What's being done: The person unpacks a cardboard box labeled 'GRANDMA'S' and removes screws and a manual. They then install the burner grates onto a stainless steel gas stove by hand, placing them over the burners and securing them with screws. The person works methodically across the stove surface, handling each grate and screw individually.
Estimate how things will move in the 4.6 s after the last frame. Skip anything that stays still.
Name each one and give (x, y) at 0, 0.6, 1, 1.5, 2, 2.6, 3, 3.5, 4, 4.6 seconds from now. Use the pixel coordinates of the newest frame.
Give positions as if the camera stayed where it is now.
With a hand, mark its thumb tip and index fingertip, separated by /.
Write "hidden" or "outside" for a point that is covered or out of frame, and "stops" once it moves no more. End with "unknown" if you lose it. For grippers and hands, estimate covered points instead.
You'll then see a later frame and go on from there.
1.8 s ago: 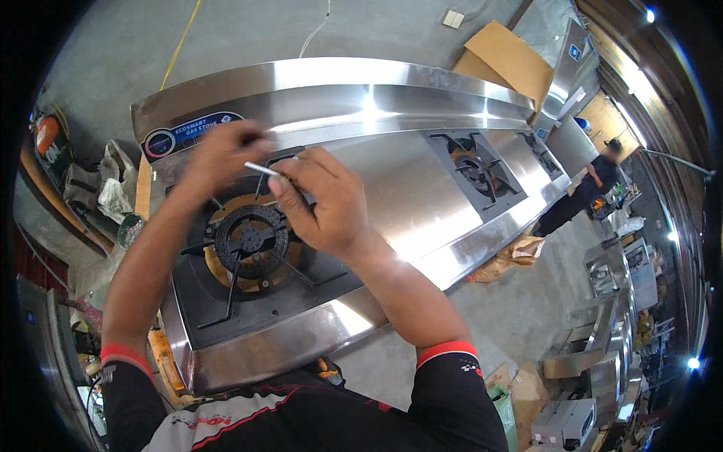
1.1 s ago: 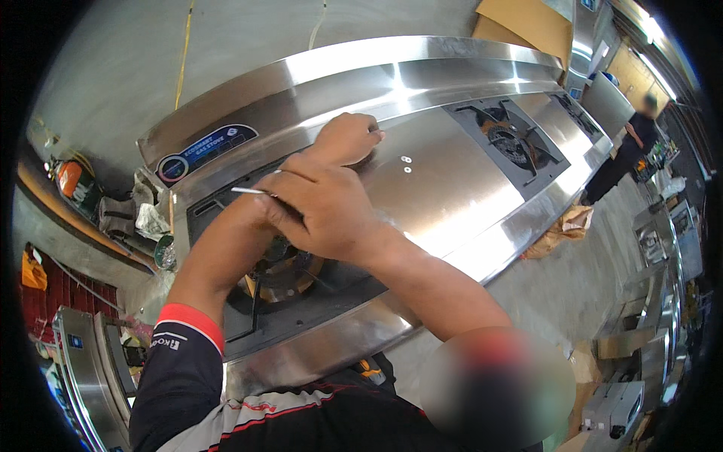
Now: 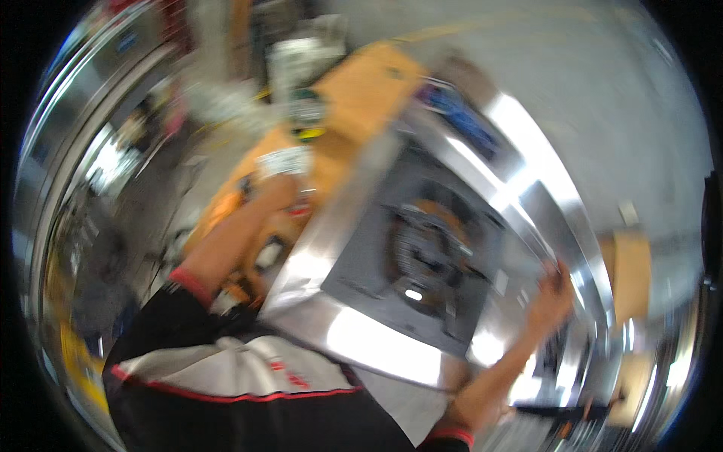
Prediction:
long silver screw: (554, 258) (538, 240) (537, 245) (550, 244) (547, 244) (547, 244) (568, 255) (546, 281) (524, 282) (549, 268)
left hand: (293, 193)/(290, 194) (288, 168)/(286, 167) (269, 179)/(268, 176) (282, 191)/(288, 183) (286, 196)/(291, 188) (293, 195)/(292, 191) (322, 158)/(321, 153) (506, 299)/(511, 296) (503, 292)/(507, 287) (499, 287)/(501, 286)
right hand: (546, 265)/(553, 256) (535, 252)/(539, 246) (535, 249)/(537, 243) (550, 256)/(553, 249) (547, 253)/(550, 248) (547, 255)/(549, 249) (566, 265)/(570, 259) (549, 289)/(549, 287) (528, 287)/(526, 285) (554, 275)/(552, 273)

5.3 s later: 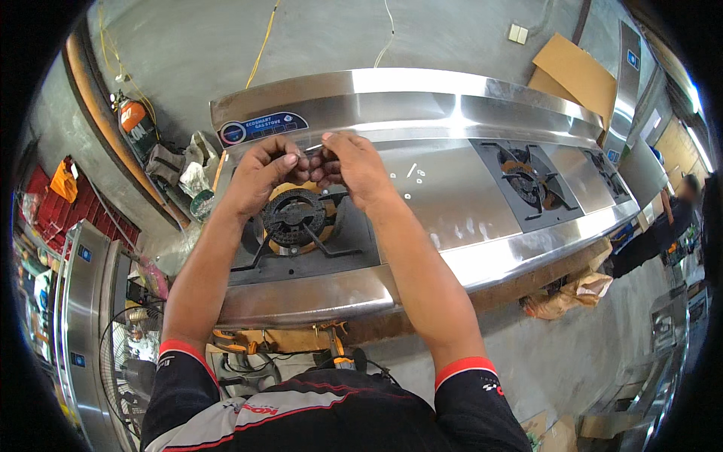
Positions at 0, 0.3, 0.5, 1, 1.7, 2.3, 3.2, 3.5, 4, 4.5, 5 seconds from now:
long silver screw: (313, 148) (312, 160) (317, 161) (298, 158) (272, 141) (308, 146) stops
small metal washer: (300, 155) (306, 165) (312, 164) (294, 162) (271, 144) hidden hidden hidden hidden hidden hidden
left hand: (296, 155)/(297, 154) (302, 166)/(302, 163) (309, 166)/(312, 158) (294, 170)/(298, 136) (259, 145)/(273, 121) (262, 156)/(259, 149) stops
right hand: (325, 137)/(319, 151) (319, 143)/(317, 161) (320, 150)/(324, 167) (298, 168)/(296, 154) (268, 150)/(267, 144) (308, 141)/(309, 138) (305, 156)/(306, 151) stops

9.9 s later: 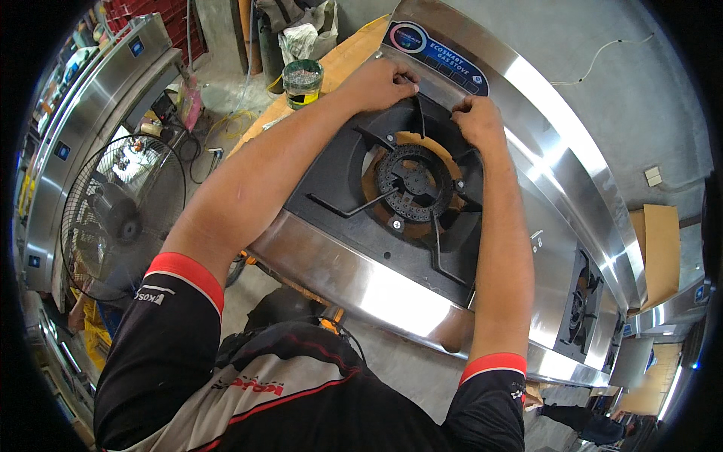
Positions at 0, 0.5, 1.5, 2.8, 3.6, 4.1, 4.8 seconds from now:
long silver screw: hidden hidden hidden (535, 233) (503, 224) (526, 215) (421, 187)
small metal washer: hidden hidden hidden hidden (519, 220) (525, 186) (426, 202)
left hand: (415, 90)/(414, 80) (414, 90)/(412, 81) (414, 91)/(413, 80) (501, 216)/(511, 206) (508, 221)/(511, 215) (523, 192)/(523, 185) (423, 207)/(436, 194)
right hand: (455, 115)/(455, 110) (451, 113)/(452, 109) (455, 117)/(455, 112) (505, 235)/(514, 231) (497, 229)/(504, 229) (522, 230)/(526, 229) (429, 222)/(441, 213)

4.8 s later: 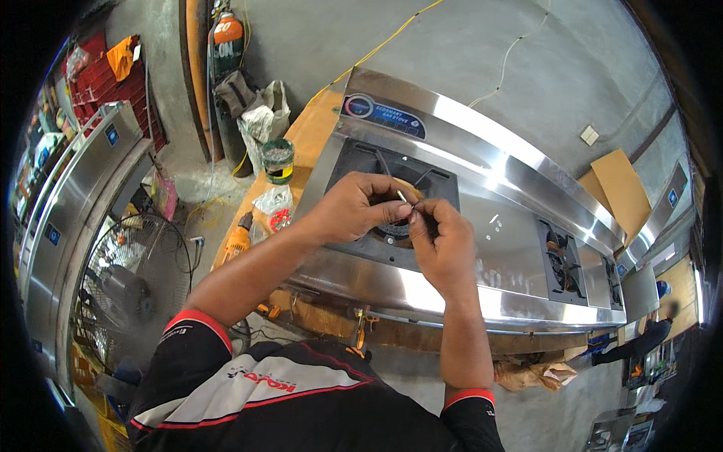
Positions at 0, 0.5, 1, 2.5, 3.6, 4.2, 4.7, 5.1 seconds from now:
long silver screw: (402, 198) (393, 239) (403, 265) hidden hidden hidden (391, 259) (391, 259)
small metal washer: (408, 206) (391, 238) hidden hidden hidden hidden (391, 259) (391, 259)
left hand: (407, 207)/(412, 201) (388, 237)/(394, 242) (342, 245)/(340, 228) (339, 239)/(327, 229) (341, 240)/(331, 226) (338, 238)/(331, 225) (328, 231)/(324, 216) (462, 267)/(455, 247)
right hand: (413, 215)/(418, 210) (391, 247)/(396, 234) (409, 269)/(412, 266) (397, 277)/(394, 265) (404, 280)/(397, 264) (405, 280)/(401, 270) (464, 237)/(463, 229) (488, 218)/(485, 212)

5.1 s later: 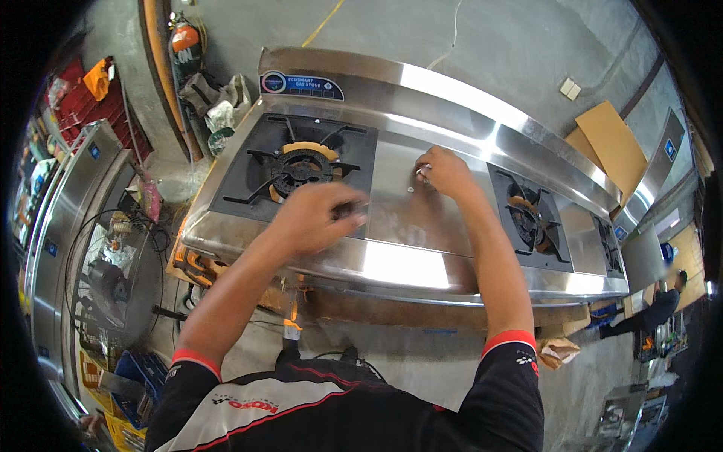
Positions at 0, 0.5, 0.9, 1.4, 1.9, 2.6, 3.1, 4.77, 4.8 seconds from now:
long silver screw: (423, 168) (420, 167) (421, 154) (420, 149) (429, 151) (408, 192) (441, 184) (463, 193) (464, 194)
small metal washer: (410, 190) (406, 186) (404, 187) (414, 148) (422, 150) hidden hidden hidden hidden
left hand: (361, 221)/(357, 201) (404, 188)/(396, 183) (405, 185)/(397, 179) (415, 146)/(411, 143) (426, 145)/(424, 147) (288, 159)/(293, 141) (233, 186)/(232, 187) (231, 181)/(230, 178) (230, 177)/(229, 174)
right hand: (427, 173)/(424, 167) (427, 166)/(424, 160) (421, 158)/(423, 154) (429, 154)/(425, 153) (437, 153)/(432, 150) (411, 201)/(417, 194) (449, 188)/(454, 189) (468, 191)/(473, 198) (468, 193)/(473, 200)

